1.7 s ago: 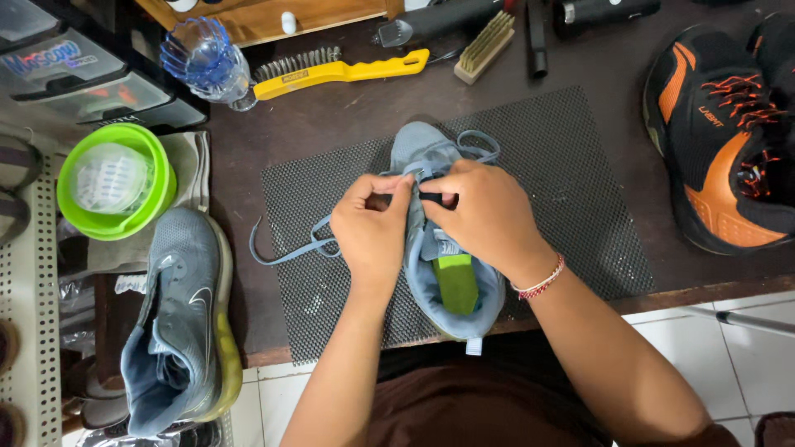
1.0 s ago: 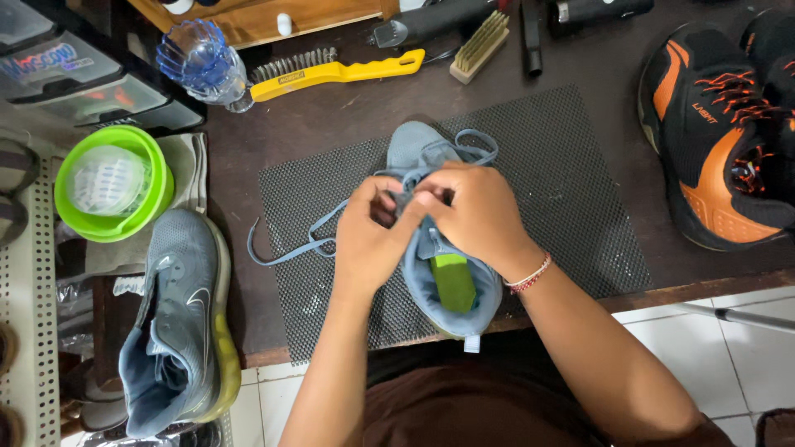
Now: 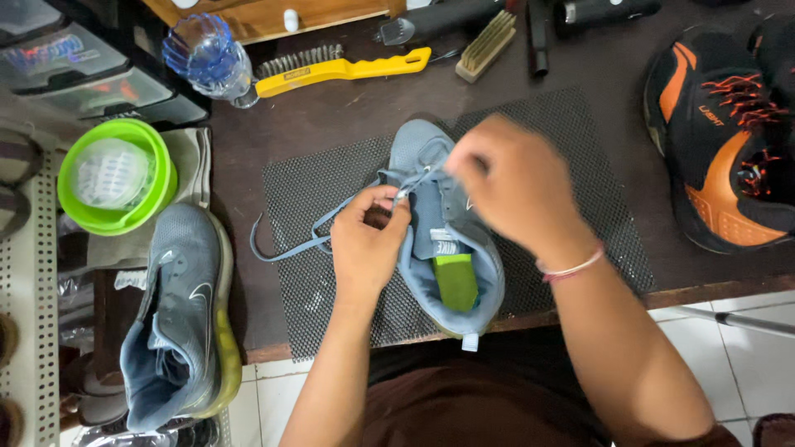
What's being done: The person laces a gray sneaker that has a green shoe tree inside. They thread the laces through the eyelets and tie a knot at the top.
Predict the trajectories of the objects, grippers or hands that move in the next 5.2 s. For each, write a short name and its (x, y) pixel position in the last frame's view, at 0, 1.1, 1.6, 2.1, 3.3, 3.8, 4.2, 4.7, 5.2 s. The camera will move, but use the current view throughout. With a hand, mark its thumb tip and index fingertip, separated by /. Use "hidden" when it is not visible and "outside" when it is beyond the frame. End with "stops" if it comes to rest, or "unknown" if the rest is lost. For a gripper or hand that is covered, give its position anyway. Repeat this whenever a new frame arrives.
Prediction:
blue-gray shoelace: (429, 174) (413, 220) (371, 148) (476, 136) (449, 140) (426, 143) (434, 120) (407, 120) (435, 142)
left hand: (403, 203)/(402, 195) (415, 210)/(419, 190) (421, 218)/(416, 208) (406, 212)/(415, 200) (423, 151)/(439, 132) (414, 145)/(402, 85) (383, 148)/(367, 93) (318, 117)/(288, 86) (403, 169)/(394, 143)
right hand: (462, 158)/(453, 173) (409, 262)/(424, 253) (389, 148)/(393, 149) outside/(650, 14) (444, 130)/(478, 135) (433, 156)/(431, 143) (510, 107)/(497, 96) (531, 140)/(532, 142) (472, 106)/(464, 124)

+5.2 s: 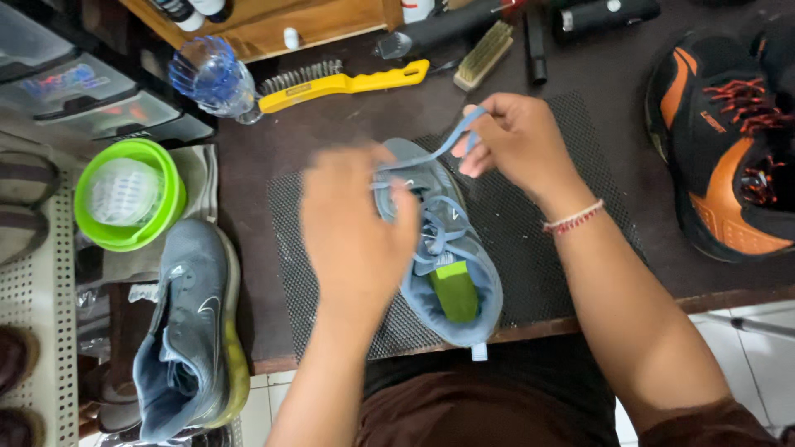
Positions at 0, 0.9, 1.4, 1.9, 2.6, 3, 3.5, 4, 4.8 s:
blue-gray shoelace: (431, 156) (409, 151) (417, 153) (418, 152) (413, 153) (394, 173) (344, 220) (390, 210) (409, 213)
left hand: (398, 186)/(389, 161) (413, 204)/(408, 205) (430, 212)/(424, 196) (423, 214)/(422, 204) (420, 198)/(421, 197) (358, 172)/(361, 173) (190, 203)/(160, 192) (380, 206)/(381, 205) (430, 235)/(409, 205)
right hand: (469, 118)/(462, 137) (437, 198)/(430, 174) (436, 201)/(429, 179) (441, 198)/(432, 175) (439, 214)/(442, 132) (435, 211)/(431, 197) (451, 203)/(440, 200) (451, 203)/(441, 199) (450, 212)/(449, 200)

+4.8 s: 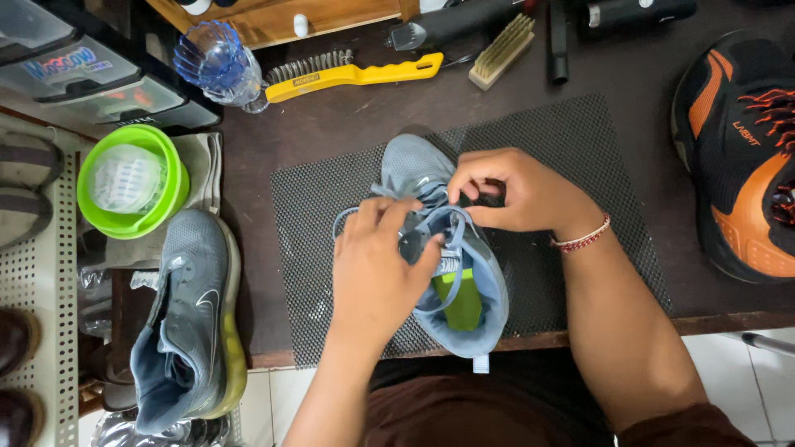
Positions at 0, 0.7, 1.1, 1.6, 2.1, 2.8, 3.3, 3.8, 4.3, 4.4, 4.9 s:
blue-gray shoelace: (416, 217) (385, 224) (353, 238) (413, 198) (437, 193) (454, 184) (438, 182) (445, 186) (446, 177) (448, 164) (430, 138)
left hand: (436, 241)/(416, 209) (282, 177)/(279, 175) (39, 359)/outside (439, 224)/(398, 178) (422, 221)/(418, 211) (463, 197)/(452, 183) (402, 188)/(398, 190) (442, 180)/(438, 172) (424, 180)/(423, 180) (408, 176)/(402, 183) (253, 181)/(256, 175)
right hand: (459, 217)/(458, 204) (478, 218)/(482, 209) (475, 217)/(485, 213) (463, 212)/(478, 207) (463, 189)/(463, 186) (461, 177)/(463, 182) (479, 159)/(481, 173) (442, 192)/(445, 148) (458, 163)/(462, 170) (482, 141)/(487, 149) (551, 91)/(561, 110)

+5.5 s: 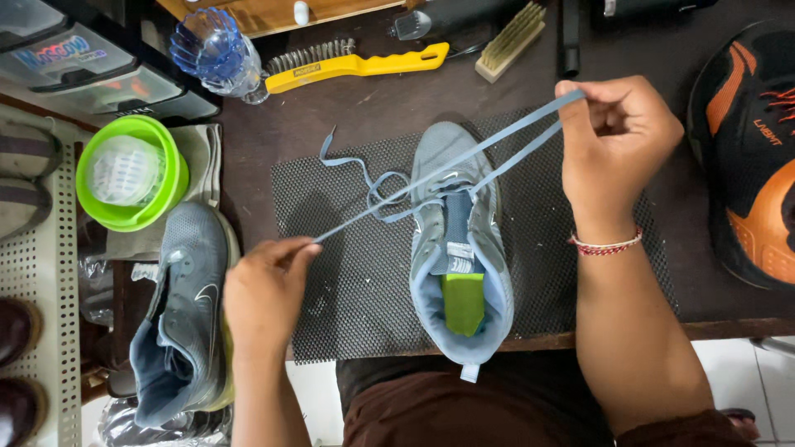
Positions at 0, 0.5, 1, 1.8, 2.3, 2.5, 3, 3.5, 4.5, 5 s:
blue-gray shoelace: (447, 166) (422, 193) (436, 205) (478, 173) (450, 218) (485, 183) (442, 217) (459, 236) (429, 174) (499, 166)
left hand: (314, 250)/(312, 243) (408, 210)/(399, 221) (432, 209)/(425, 218) (438, 229)/(429, 217) (427, 227)/(427, 214) (420, 226)/(423, 215) (421, 227)/(426, 210) (434, 236)/(446, 204) (422, 268)/(407, 226) (427, 242)/(418, 206)
right hand: (567, 81)/(578, 100) (467, 182)/(473, 156) (443, 226)/(434, 219) (544, 109)/(551, 108) (454, 227)/(464, 223) (590, 129)/(604, 119) (461, 236)/(462, 216) (479, 266)/(483, 260) (467, 143)/(465, 171) (626, 81)/(636, 73)

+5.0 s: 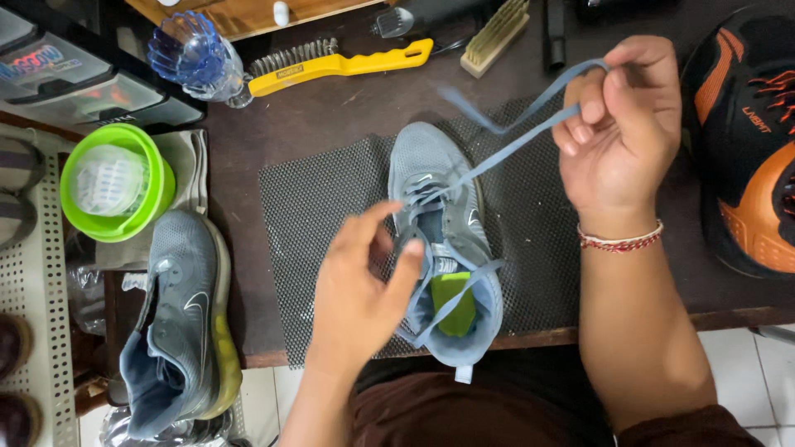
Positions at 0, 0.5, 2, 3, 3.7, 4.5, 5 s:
blue-gray shoelace: (484, 165) (473, 132) (426, 158) (398, 102) (449, 155) (444, 195) (405, 214)
left hand: (414, 245)/(404, 208) (437, 169)/(442, 151) (412, 147)/(410, 118) (287, 119)/(299, 107) (436, 244)/(437, 227) (447, 222)/(447, 226) (334, 214)/(350, 218)
right hand: (610, 74)/(620, 66) (543, 102)/(540, 61) (430, 158)/(432, 163) (577, 100)/(571, 95) (462, 208)/(455, 183) (464, 201)/(462, 146) (463, 161)/(456, 156)

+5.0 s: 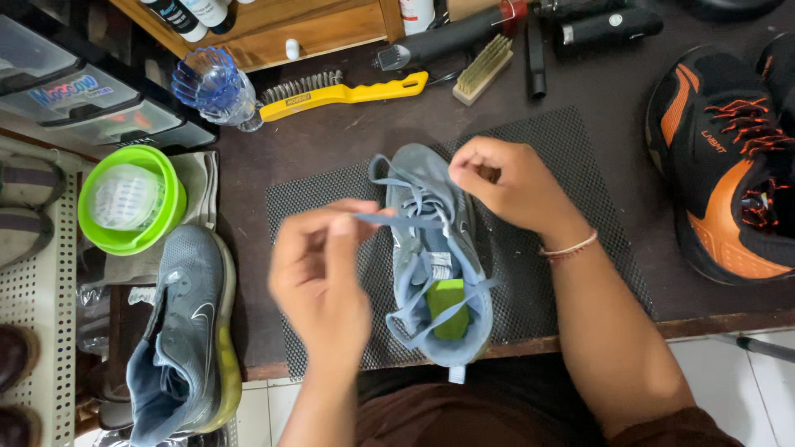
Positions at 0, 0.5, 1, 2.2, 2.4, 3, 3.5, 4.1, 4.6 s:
blue-gray shoelace: (404, 221) (368, 265) (432, 203) (392, 216) (417, 229) (412, 225) (425, 207) (389, 193) (391, 197)
left hand: (342, 217)/(356, 220) (145, 352)/(113, 340) (430, 243)/(429, 236) (356, 222)/(361, 220) (403, 221)/(411, 214) (353, 215)/(366, 202) (383, 228)/(389, 219) (194, 269)/(200, 264) (248, 273)/(245, 274)
right hand: (456, 176)/(449, 171) (457, 168)/(453, 174) (449, 197)/(458, 196) (449, 233)/(449, 224) (432, 239)/(428, 235) (446, 221)/(448, 230) (460, 186)/(472, 212) (489, 150)/(490, 172) (494, 146)/(494, 169)

